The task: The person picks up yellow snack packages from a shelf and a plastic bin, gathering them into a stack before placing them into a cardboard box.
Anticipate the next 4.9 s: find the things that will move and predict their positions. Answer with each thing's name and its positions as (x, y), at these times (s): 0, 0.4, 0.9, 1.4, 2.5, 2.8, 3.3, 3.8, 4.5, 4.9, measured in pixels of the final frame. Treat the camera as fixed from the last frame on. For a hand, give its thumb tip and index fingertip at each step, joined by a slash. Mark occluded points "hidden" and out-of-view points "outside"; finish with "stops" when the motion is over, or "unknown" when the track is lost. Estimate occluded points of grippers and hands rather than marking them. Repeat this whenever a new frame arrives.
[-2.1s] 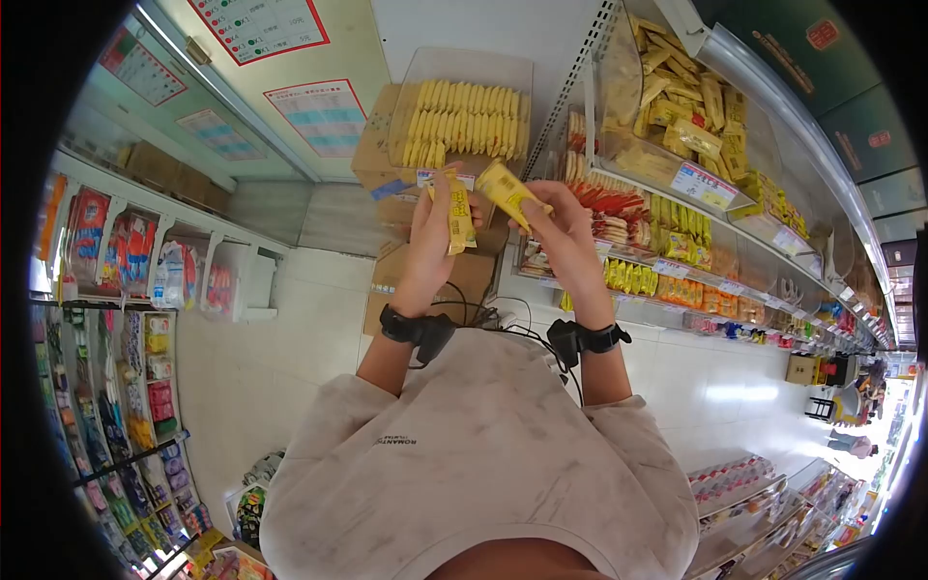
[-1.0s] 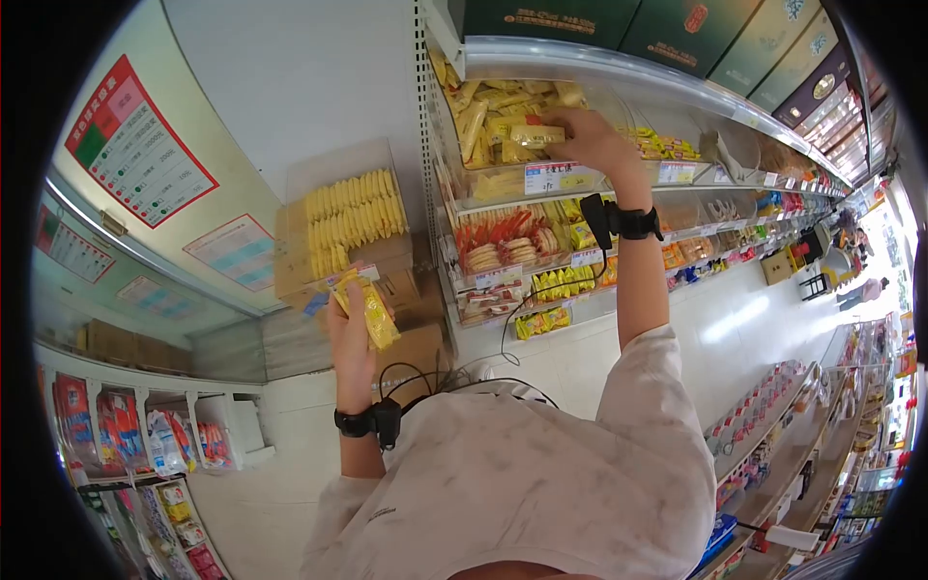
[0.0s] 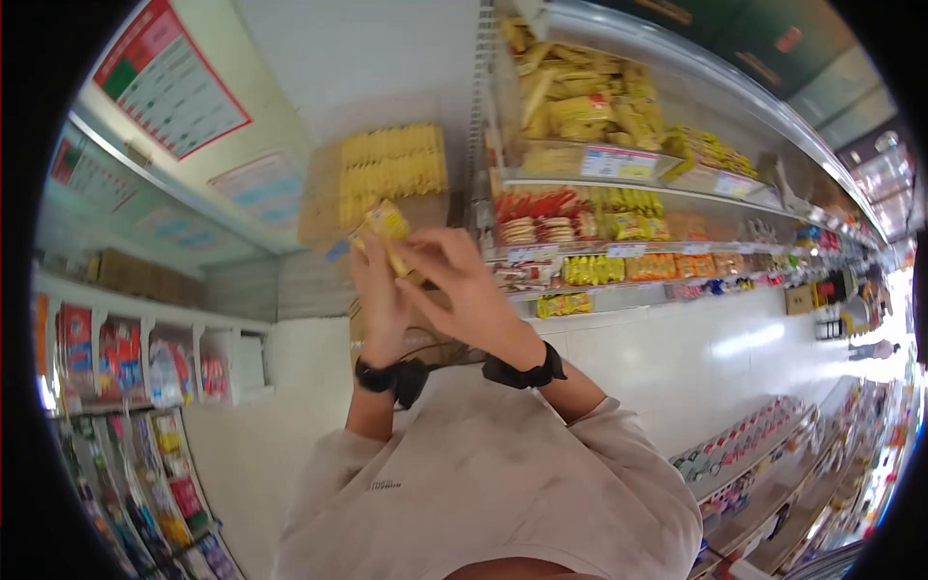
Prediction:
stack of yellow snack packets: (387, 236) (387, 256) (376, 255) (381, 255) (362, 254) (365, 243) (375, 179) (403, 204) (390, 199) (395, 201)
yellow snack packet: (581, 109) (579, 109) (577, 109) (416, 232) hidden hidden hidden hidden hidden hidden
left hand: (373, 237)/(385, 220) (377, 239)/(373, 215) (366, 240)/(359, 217) (383, 242)/(364, 213) (361, 245)/(365, 233) (361, 236)/(367, 217) (341, 219)/(350, 209) (375, 227)/(371, 230) (377, 224)/(374, 209) (385, 225)/(382, 211)
right hand: (412, 283)/(398, 246) (567, 124)/(560, 102) (596, 117)/(597, 94) (422, 261)/(425, 218) (373, 291)/(381, 232) (369, 279)/(382, 227) (364, 206)/(387, 178) (377, 211)/(404, 197) (383, 219)/(403, 207) (395, 214)/(416, 208)

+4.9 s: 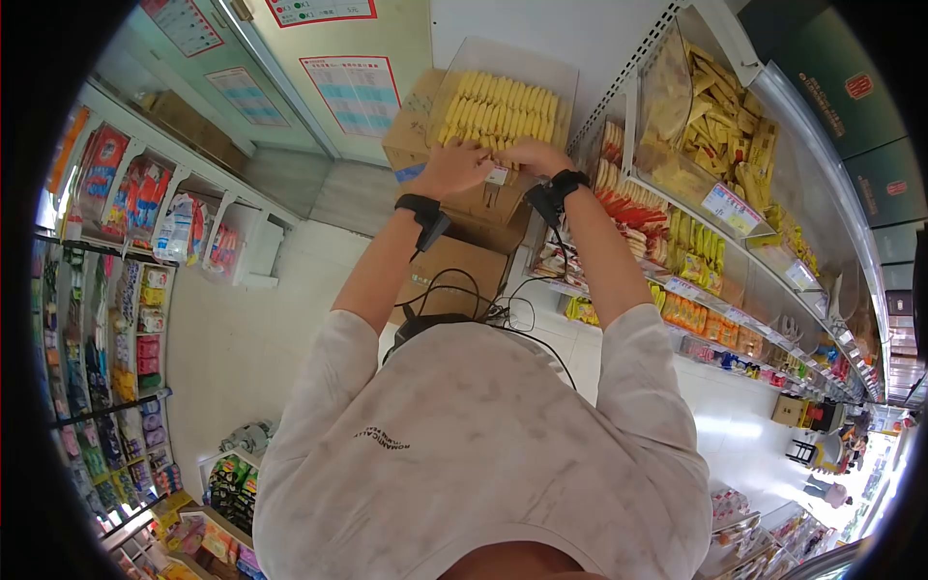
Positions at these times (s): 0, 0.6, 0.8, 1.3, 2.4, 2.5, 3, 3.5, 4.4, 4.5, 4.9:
stack of yellow snack packets: hidden hidden hidden hidden hidden hidden (758, 176) (761, 177) (565, 178) (566, 182) (547, 168)
left hand: (486, 165)/(485, 151) (487, 164)/(486, 153) (487, 158)/(486, 159) (503, 158)/(510, 145) (511, 158)/(512, 162) (507, 158)/(508, 162) (511, 155)/(513, 162) (522, 154)/(523, 145) (566, 186)/(566, 156) (566, 182)/(566, 150) (560, 187)/(560, 161)
right hand: (497, 159)/(518, 164) (507, 167)/(514, 169) (508, 164)/(513, 168) (508, 164)/(516, 169) (757, 199)/(761, 184) (759, 194)/(770, 185) (742, 175)/(761, 173) (759, 174)/(777, 162) (732, 191)/(746, 177) (766, 182)/(780, 171) (760, 188)/(768, 169)

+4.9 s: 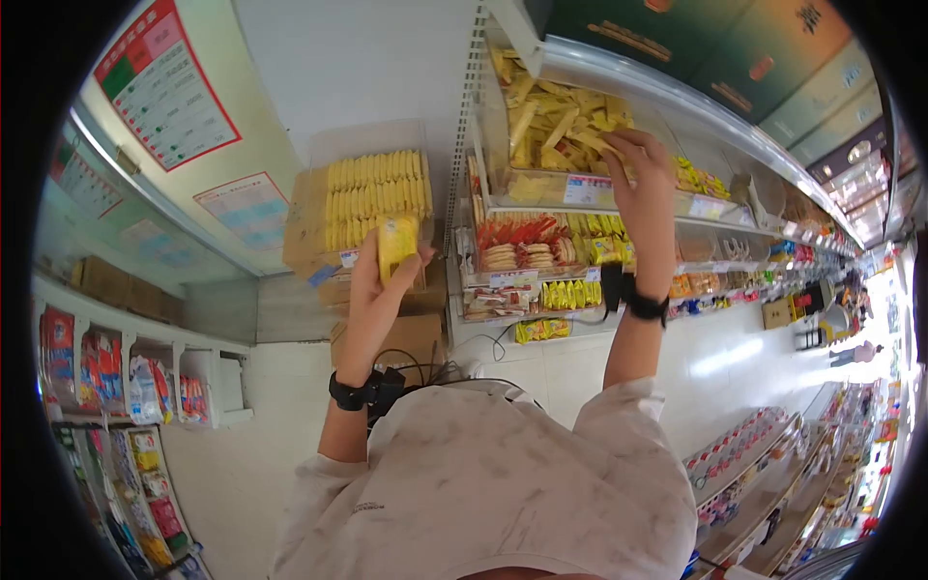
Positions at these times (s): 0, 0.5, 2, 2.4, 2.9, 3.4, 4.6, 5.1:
stack of yellow snack packets: (397, 246) (405, 239) (394, 265) (384, 266) (387, 265) (375, 267) (387, 273) (392, 266)
yellow snack packet: (592, 141) (438, 231) hidden hidden hidden hidden hidden hidden
yellow snack packet: (522, 123) (522, 123) (517, 137) (551, 149) (389, 268) hidden hidden hidden
yellow snack packet: hidden hidden hidden hidden (564, 135) (564, 135) (615, 115) (432, 266)
left hand: (414, 259)/(409, 234) (380, 228)/(408, 208) (386, 248)/(394, 220) (363, 251)/(382, 225) (354, 250)/(382, 228) (340, 251)/(370, 226) (351, 256)/(380, 235) (360, 249)/(387, 236)
right hand: (611, 156)/(612, 134) (452, 258)/(464, 232) (527, 130)/(522, 121) (555, 157)/(562, 143) (418, 307)/(410, 290) (441, 282)/(430, 259) (618, 125)/(634, 104) (439, 287)/(442, 240)

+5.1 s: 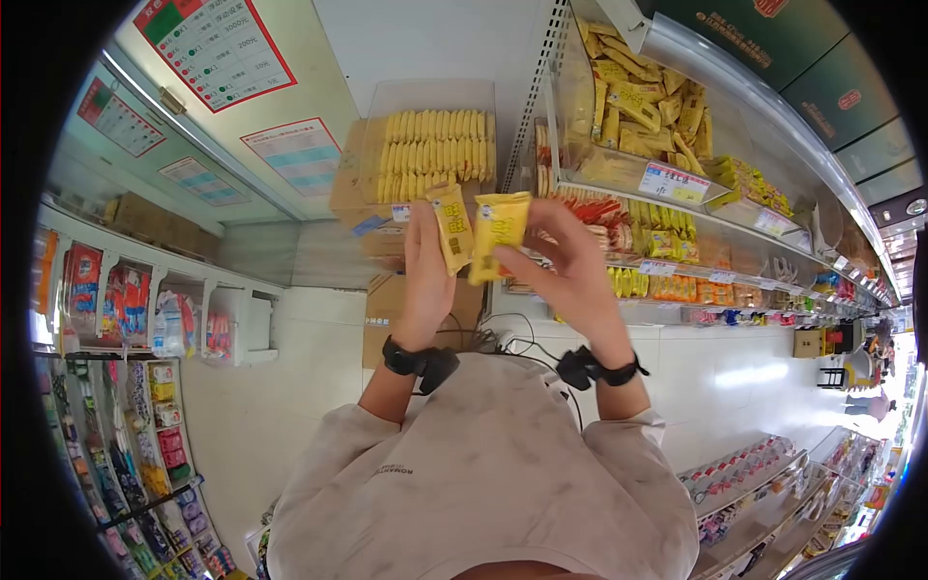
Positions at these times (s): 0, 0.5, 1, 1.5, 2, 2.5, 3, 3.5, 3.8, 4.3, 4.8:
stack of yellow snack packets: (451, 228) (445, 228) (438, 221) (452, 141) (468, 188) (466, 192) (470, 192) stops
yellow snack packet: (499, 235) (460, 222) hidden hidden hidden hidden hidden hidden hidden hidden hidden
left hand: (419, 205)/(449, 195) (443, 219)/(431, 197) (433, 213)/(429, 197) (444, 179)/(442, 179) (455, 197)/(445, 207) (451, 201)/(445, 201) (452, 197)/(450, 185) (454, 198)/(450, 195) (457, 198)/(452, 200) (485, 198)/(477, 202) (478, 199)/(462, 203)
right hand: (502, 259)/(513, 209) (471, 239)/(475, 216) (447, 233)/(448, 204) (443, 158)/(463, 142) (459, 182)/(472, 173) (453, 183)/(461, 180) (461, 175)/(468, 172) (511, 212)/(501, 206) (520, 219)/(509, 214) (527, 224)/(517, 220) (545, 227)/(534, 223)

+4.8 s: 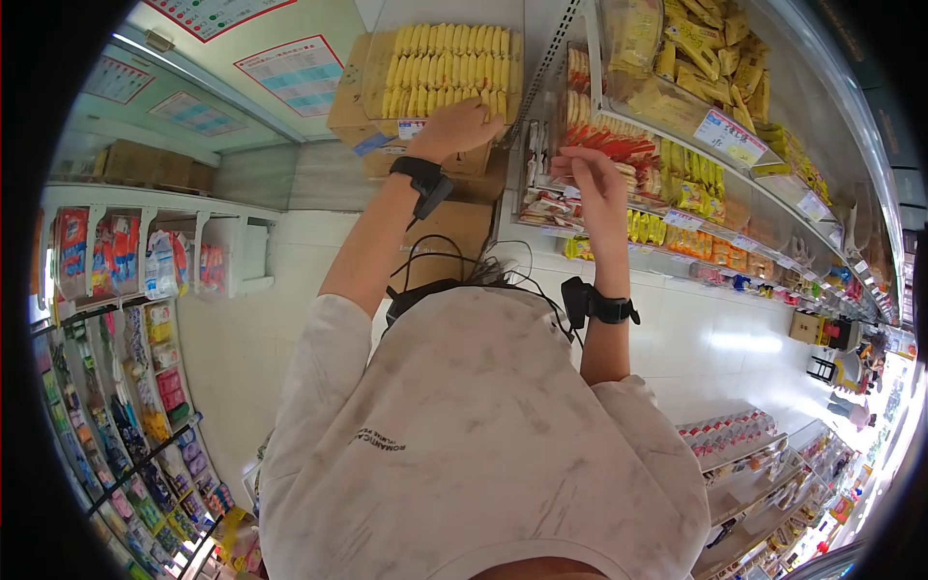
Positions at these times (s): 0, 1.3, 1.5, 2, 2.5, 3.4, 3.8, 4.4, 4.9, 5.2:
stack of yellow snack packets: hidden hidden hidden hidden hidden hidden hidden (772, 115) (705, 198) (681, 181)
left hand: (499, 119)/(479, 123) (462, 102)/(430, 102) (464, 98)/(431, 92) (458, 99)/(434, 93) (452, 103)/(419, 124) (506, 131)/(467, 128) (526, 130)/(493, 112) (673, 232)/(673, 215) (692, 182)/(694, 151) (681, 187)/(680, 140)
right hand: (577, 159)/(564, 152) (587, 173)/(575, 165) (597, 180)/(585, 171) (623, 200)/(611, 191) (614, 210)/(602, 201) (618, 220)/(606, 214) (776, 249)/(776, 233) (768, 111)/(765, 102) (715, 242)/(720, 238) (791, 182)/(796, 155)

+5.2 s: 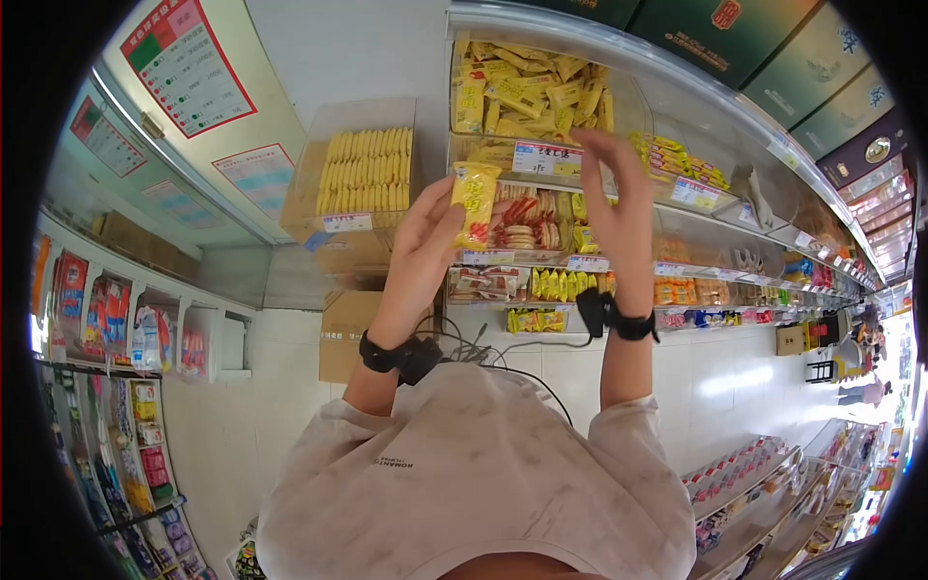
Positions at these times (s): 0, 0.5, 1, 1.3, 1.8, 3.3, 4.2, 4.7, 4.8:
stack of yellow snack packets: (473, 204) (400, 226) (395, 208) (395, 227) (391, 240) (409, 243) (381, 237) (407, 233) (409, 235)
yellow snack packet: (516, 96) (514, 93) (407, 217) hidden hidden hidden hidden hidden hidden
yellow snack packet: hidden hidden hidden hidden (475, 88) (412, 246) hidden hidden hidden
yellow snack packet: hidden hidden hidden hidden hidden (463, 109) (469, 134) (447, 210) (441, 218)
left hand: (464, 208)/(471, 174) (409, 218)/(409, 182) (379, 197)/(399, 170) (380, 207)/(398, 180) (356, 218)/(391, 190) (384, 218)/(415, 206) (341, 225)/(376, 209) (370, 211)/(413, 208) (373, 210)/(416, 207)
right hand: (589, 163)/(580, 136) (525, 111)/(531, 76) (413, 248)/(423, 215) (501, 91)/(496, 78) (458, 94)/(466, 71) (420, 224)/(407, 197) (483, 144)/(495, 93) (467, 213)/(459, 162) (463, 224)/(446, 189)

